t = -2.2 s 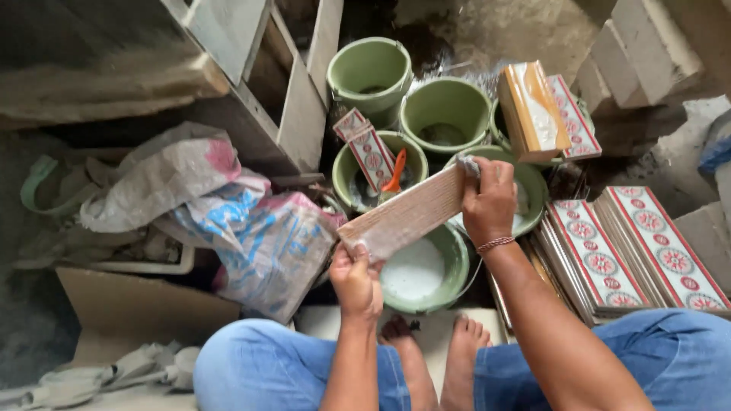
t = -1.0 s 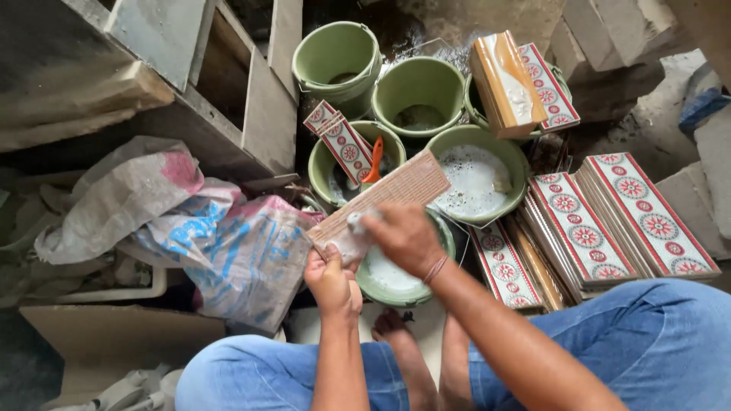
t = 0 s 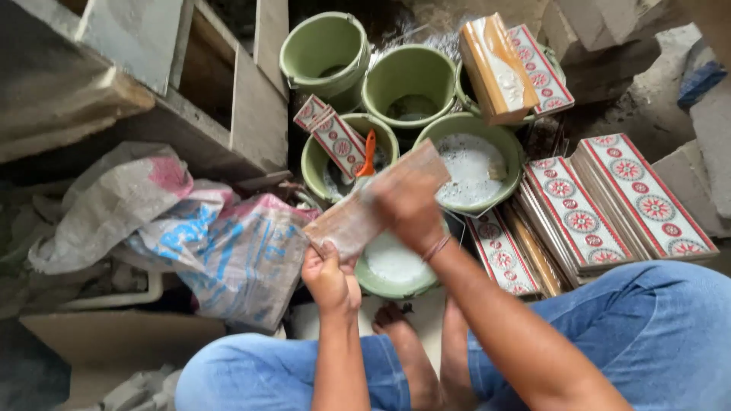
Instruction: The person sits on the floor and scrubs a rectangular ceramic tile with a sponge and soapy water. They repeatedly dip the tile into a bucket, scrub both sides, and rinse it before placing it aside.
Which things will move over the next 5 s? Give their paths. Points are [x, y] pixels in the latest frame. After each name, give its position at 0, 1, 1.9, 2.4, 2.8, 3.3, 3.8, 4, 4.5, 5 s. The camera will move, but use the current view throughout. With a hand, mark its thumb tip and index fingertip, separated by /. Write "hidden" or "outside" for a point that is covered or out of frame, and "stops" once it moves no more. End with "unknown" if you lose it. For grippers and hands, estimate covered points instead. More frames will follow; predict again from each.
rectangular ceramic tile with red pattern and ribbed brown back: [372, 203] [361, 198] [342, 191] [353, 207] [366, 218] [375, 219] [378, 220] [382, 222] [394, 217] [390, 224]
gray scrubbing pad: [371, 196] [353, 216] [425, 183] [394, 188] [378, 200] [412, 160] [416, 156] [385, 195] [420, 143] [385, 200]
left hand: [327, 237]/[323, 228] [315, 238]/[307, 229] [346, 202]/[329, 193] [354, 216]/[346, 207] [346, 221]/[350, 202] [353, 222]/[356, 198] [358, 225]/[360, 200] [364, 224]/[364, 201] [372, 227]/[374, 204] [371, 230]/[372, 207]
right hand: [384, 194]/[380, 189] [367, 217]/[362, 219] [399, 183]/[409, 179] [379, 204]/[382, 183] [374, 207]/[364, 198] [406, 172]/[408, 163] [410, 167]/[413, 157] [389, 196]/[385, 189] [414, 152]/[419, 140] [389, 202]/[385, 193]

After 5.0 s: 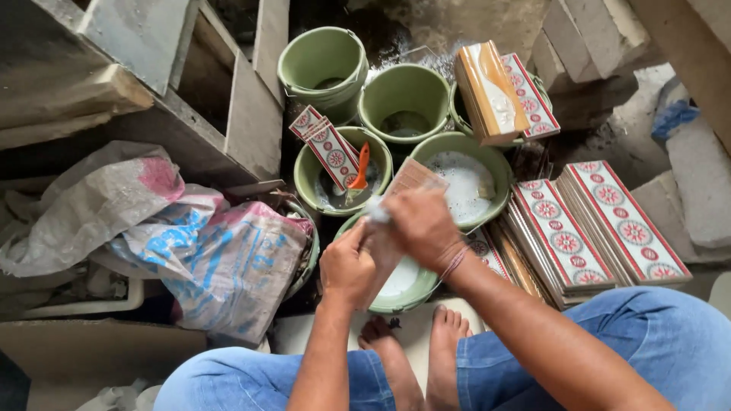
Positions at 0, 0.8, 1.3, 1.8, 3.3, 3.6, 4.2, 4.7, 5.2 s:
rectangular ceramic tile with red pattern and ribbed brown back: [387, 235] [373, 224] [366, 227] [414, 190] [406, 177] [409, 176] [408, 172] [407, 173] [414, 174]
gray scrubbing pad: [379, 211] [373, 223] [381, 277] stops
left hand: [368, 241]/[370, 217] [355, 229]/[352, 210] [347, 227]/[345, 212] [391, 192]/[383, 183] [387, 160]/[391, 167] [391, 161]/[391, 167] [381, 152]/[391, 160] [384, 150]/[393, 163] [410, 173]/[407, 164]
right hand: [389, 214]/[385, 204] [381, 227]/[383, 219] [405, 190]/[414, 189] [455, 173]/[452, 173] [443, 174]/[448, 184] [448, 186]/[458, 192] [437, 166]/[431, 170] [434, 156]/[419, 166] [456, 146]/[445, 156]

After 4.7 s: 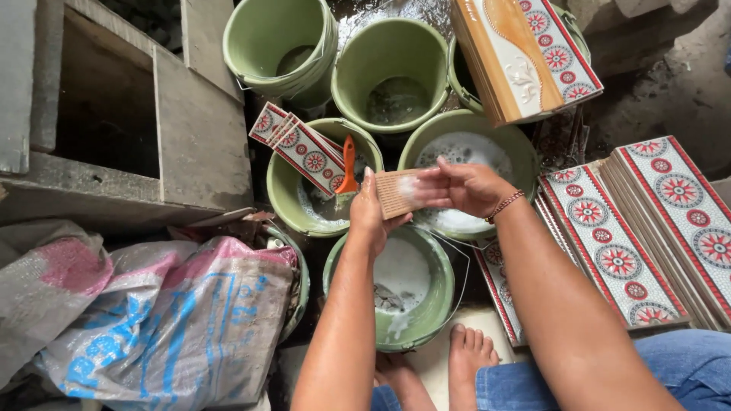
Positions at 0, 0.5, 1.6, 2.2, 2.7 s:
yellow-green sponge: hidden hidden [472, 193] [468, 150] [481, 144]
left hand: [368, 170]/[384, 175] [405, 195]/[402, 177] [390, 194]/[379, 175] [398, 199]/[390, 183] [400, 196]/[396, 181]
right hand: [435, 160]/[417, 174] [463, 144]/[451, 154] [488, 186]/[486, 194] [473, 171]/[465, 149] [444, 165]/[426, 175]

